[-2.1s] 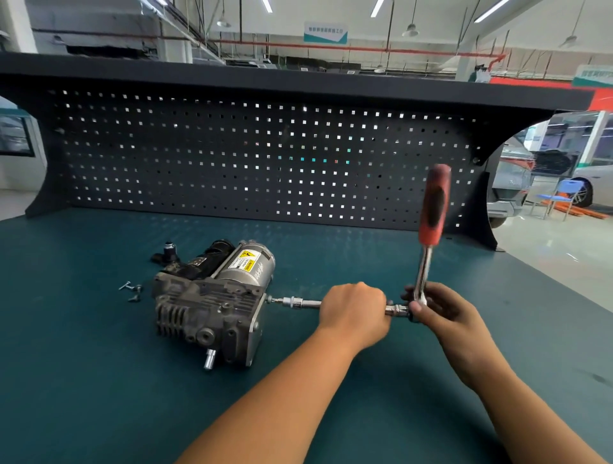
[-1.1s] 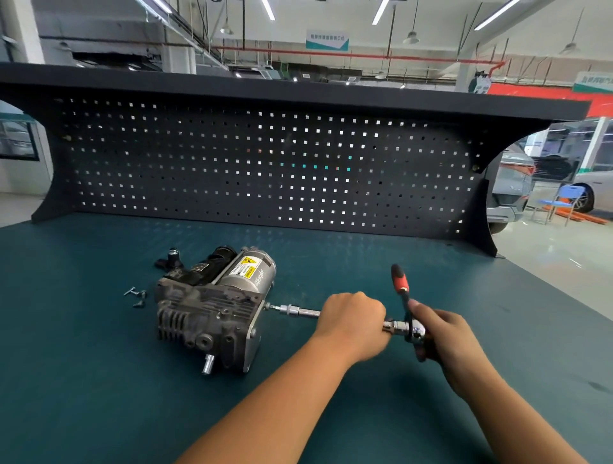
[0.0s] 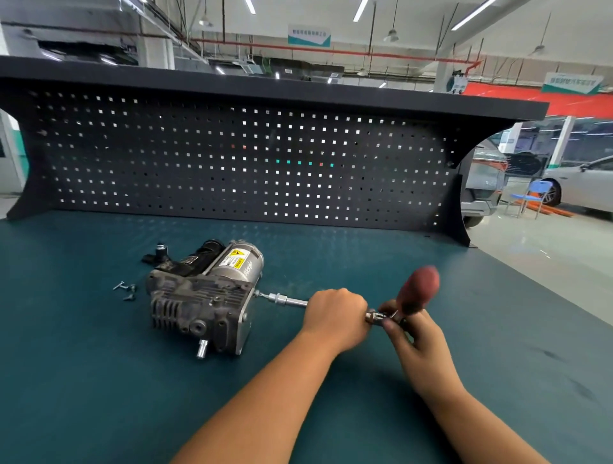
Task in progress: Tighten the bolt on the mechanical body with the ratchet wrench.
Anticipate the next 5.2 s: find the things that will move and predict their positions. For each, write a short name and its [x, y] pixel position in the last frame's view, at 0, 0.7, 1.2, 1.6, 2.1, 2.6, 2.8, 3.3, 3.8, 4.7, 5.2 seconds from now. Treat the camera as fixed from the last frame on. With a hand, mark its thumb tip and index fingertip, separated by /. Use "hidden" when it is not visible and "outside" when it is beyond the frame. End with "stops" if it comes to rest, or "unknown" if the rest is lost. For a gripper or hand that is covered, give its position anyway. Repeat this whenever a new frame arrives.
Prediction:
red-handled ratchet wrench with extension bar: [388, 318] [391, 308] [394, 318] [388, 328] [389, 324] [388, 322] [382, 332] [384, 329] [385, 327] [387, 324] [386, 306]
left hand: [365, 309]/[351, 313] [364, 303]/[353, 306] [359, 311]/[349, 317] [360, 318]/[347, 319] [356, 319]/[346, 321] [359, 316]/[345, 317] [356, 323]/[345, 323] [354, 321]/[344, 321] [352, 320]/[342, 321] [353, 317]/[341, 320] [350, 299]/[340, 305]
right hand: [381, 315]/[379, 316] [381, 305]/[378, 299] [392, 297]/[389, 308] [385, 298]/[383, 322] [388, 293]/[385, 315] [389, 291]/[385, 311] [386, 302]/[380, 326] [384, 297]/[384, 319] [378, 297]/[378, 311] [387, 294]/[382, 305] [379, 311]/[370, 293]

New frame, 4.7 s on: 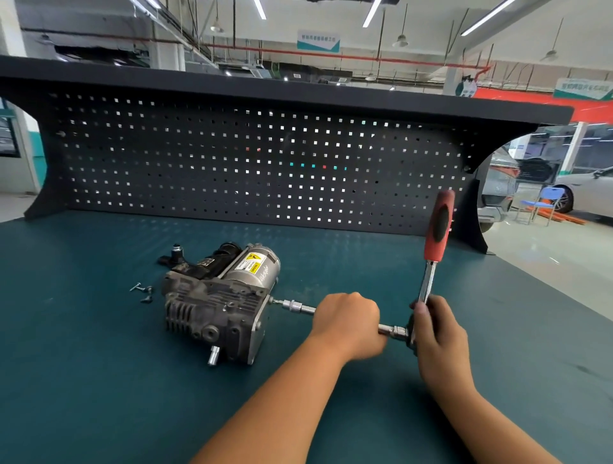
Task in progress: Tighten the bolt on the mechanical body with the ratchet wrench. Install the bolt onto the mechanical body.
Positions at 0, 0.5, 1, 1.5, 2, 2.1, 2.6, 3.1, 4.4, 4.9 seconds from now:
red-handled ratchet wrench with extension bar: [413, 333] [412, 315] [409, 335] [410, 332] [411, 334] [412, 333] [413, 329] [403, 327] [444, 377] [412, 375]
left hand: [376, 325]/[363, 328] [373, 306]/[362, 312] [371, 324]/[356, 326] [370, 322]/[359, 325] [365, 322]/[357, 326] [366, 323]/[355, 327] [363, 319]/[355, 320] [361, 317]/[354, 324] [405, 364]/[397, 346] [311, 311]/[315, 298]
right hand: [413, 302]/[408, 313] [406, 320]/[398, 301] [410, 310]/[406, 330] [403, 310]/[390, 300] [416, 337]/[405, 329] [414, 308]/[405, 315] [398, 277]/[398, 292] [398, 340]/[393, 331] [441, 320]/[441, 332] [413, 345]/[426, 346]

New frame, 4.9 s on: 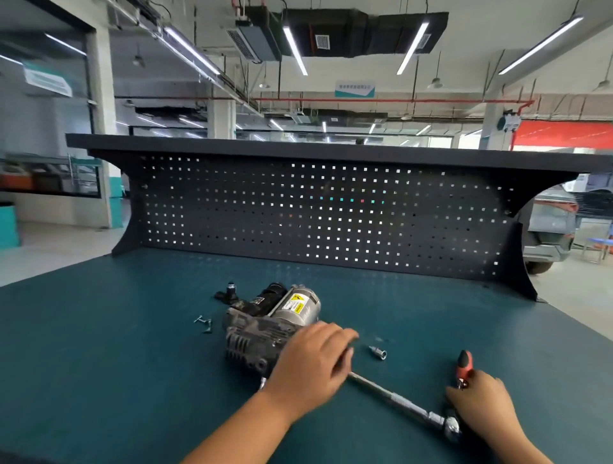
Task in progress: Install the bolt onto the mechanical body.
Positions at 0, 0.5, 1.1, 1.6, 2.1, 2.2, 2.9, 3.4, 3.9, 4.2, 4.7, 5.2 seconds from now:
small silver bolt: [208, 331] [207, 334] [251, 315] [315, 379] [301, 395] stops
left hand: [351, 352]/[355, 340] [206, 331]/[207, 317] [249, 322]/[253, 311] [317, 379]/[321, 334] [300, 362]/[296, 327] stops
right hand: [452, 393]/[465, 395] [449, 385]/[454, 380] [369, 355]/[363, 352] [315, 377]/[321, 376] [302, 397]/[302, 392] [301, 395]/[299, 392] [300, 396]/[298, 392] [298, 394]/[300, 391] [297, 391]/[300, 387] stops

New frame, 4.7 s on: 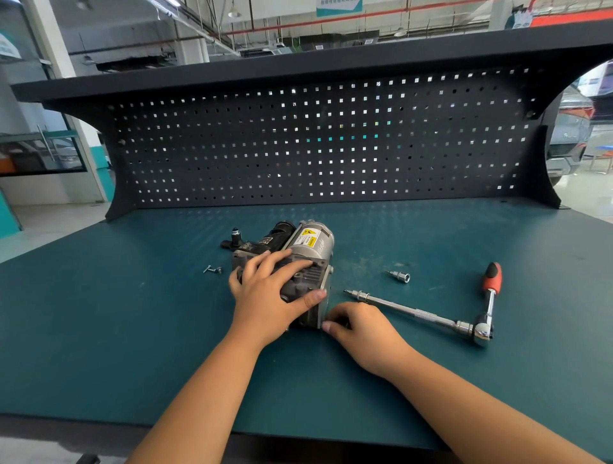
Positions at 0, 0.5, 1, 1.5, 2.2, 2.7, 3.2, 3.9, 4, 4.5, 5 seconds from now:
right hand: [320, 319]/[322, 320] [320, 320]/[323, 323] [319, 327]/[324, 319] [321, 323]/[324, 316] [323, 322]/[325, 318] [320, 325]/[323, 324] [318, 321]/[328, 315] [318, 324]/[326, 314] [320, 317]/[326, 315] [333, 307]/[333, 304] [483, 283]/[506, 297]

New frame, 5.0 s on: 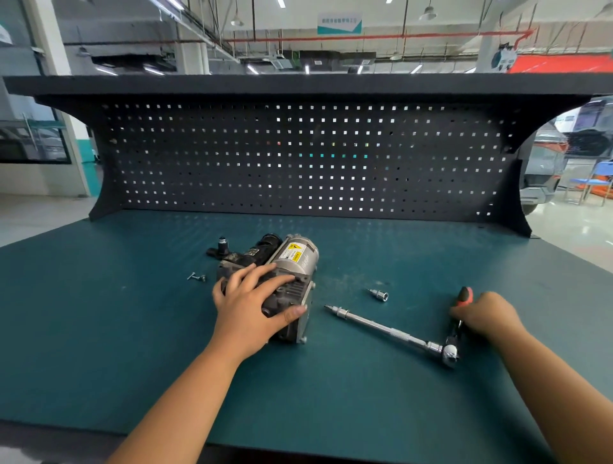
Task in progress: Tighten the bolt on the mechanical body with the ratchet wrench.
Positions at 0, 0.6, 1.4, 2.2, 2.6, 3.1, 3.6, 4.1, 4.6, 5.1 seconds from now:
red-handled ratchet wrench with extension bar: [450, 353] [469, 362] [469, 367] [464, 363] [463, 371] [462, 368] [465, 370] [461, 370] [458, 383] [459, 367]
left hand: [306, 306]/[295, 274] [321, 315]/[311, 284] [414, 358]/[398, 365] [434, 370]/[405, 355] [433, 372]/[407, 356] [428, 364]/[406, 351] [439, 372]/[420, 360] [427, 362]/[409, 361] stops
right hand: [456, 305]/[475, 321] [488, 249]/[473, 280] [485, 249]/[472, 284] [486, 248]/[469, 283] [491, 263]/[470, 294] [497, 256]/[472, 294] [499, 287]/[468, 321] [434, 291]/[435, 304] [474, 413]/[439, 373] [435, 296]/[428, 298]

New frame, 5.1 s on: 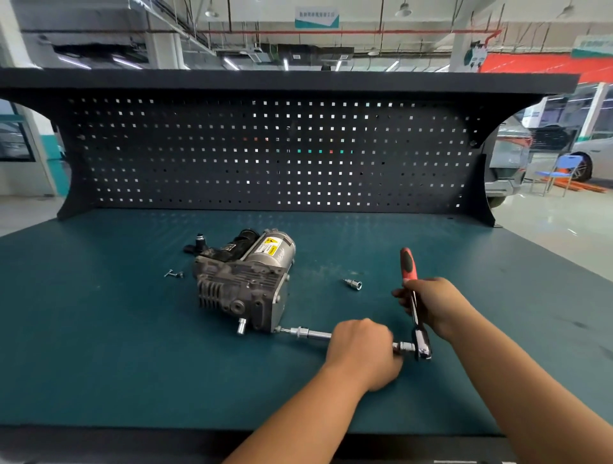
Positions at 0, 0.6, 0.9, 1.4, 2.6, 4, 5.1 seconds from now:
left hand: [392, 344]/[378, 344] [391, 345]/[377, 347] [391, 339]/[379, 339] [382, 341]/[376, 348] [379, 339]/[368, 340] stops
right hand: [403, 282]/[398, 285] [420, 338]/[409, 343] [408, 308]/[405, 329] [408, 372]/[397, 357] [399, 348]/[403, 332] [397, 341]/[398, 331] [399, 344]/[403, 344]

